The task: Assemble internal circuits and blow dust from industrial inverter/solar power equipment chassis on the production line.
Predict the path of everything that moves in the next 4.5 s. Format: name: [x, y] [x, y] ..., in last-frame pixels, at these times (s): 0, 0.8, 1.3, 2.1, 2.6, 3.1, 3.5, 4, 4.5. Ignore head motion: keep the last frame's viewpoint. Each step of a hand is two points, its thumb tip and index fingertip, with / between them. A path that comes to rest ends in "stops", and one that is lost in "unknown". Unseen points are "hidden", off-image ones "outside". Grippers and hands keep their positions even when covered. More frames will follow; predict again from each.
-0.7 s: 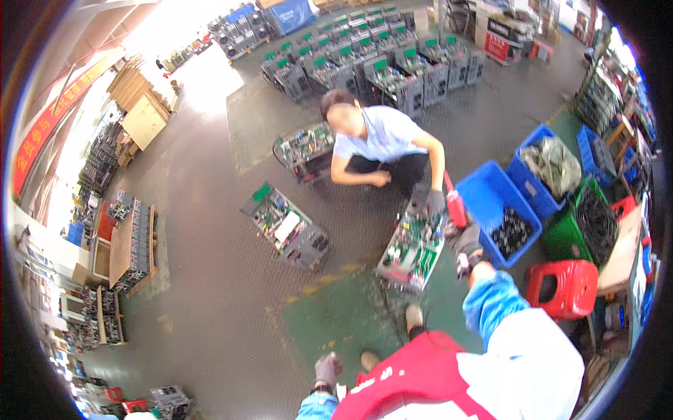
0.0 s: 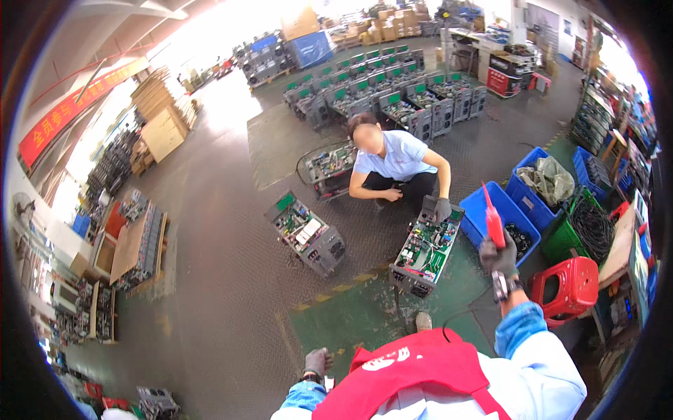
red glue bottle with long nozzle: [494, 226] [520, 374] [564, 395] hidden hidden hidden hidden hidden hidden
left hand: [324, 349]/[326, 352] [399, 337]/[398, 338] [462, 339]/[459, 342] unknown
right hand: [503, 230]/[493, 239] [523, 379]/[514, 377] [564, 399]/[559, 396] unknown

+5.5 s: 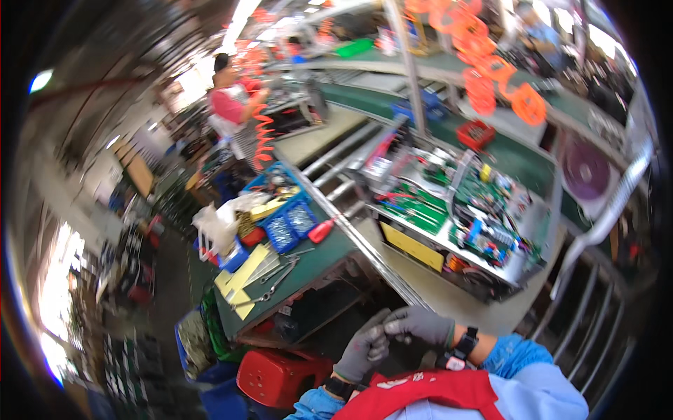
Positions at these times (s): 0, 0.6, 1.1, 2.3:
left hand: [377, 328]/[387, 313] outside outside [313, 418]/[316, 408]
right hand: [386, 327]/[384, 333] [453, 172]/[449, 174] [348, 292]/[348, 296] [294, 397]/[297, 397]

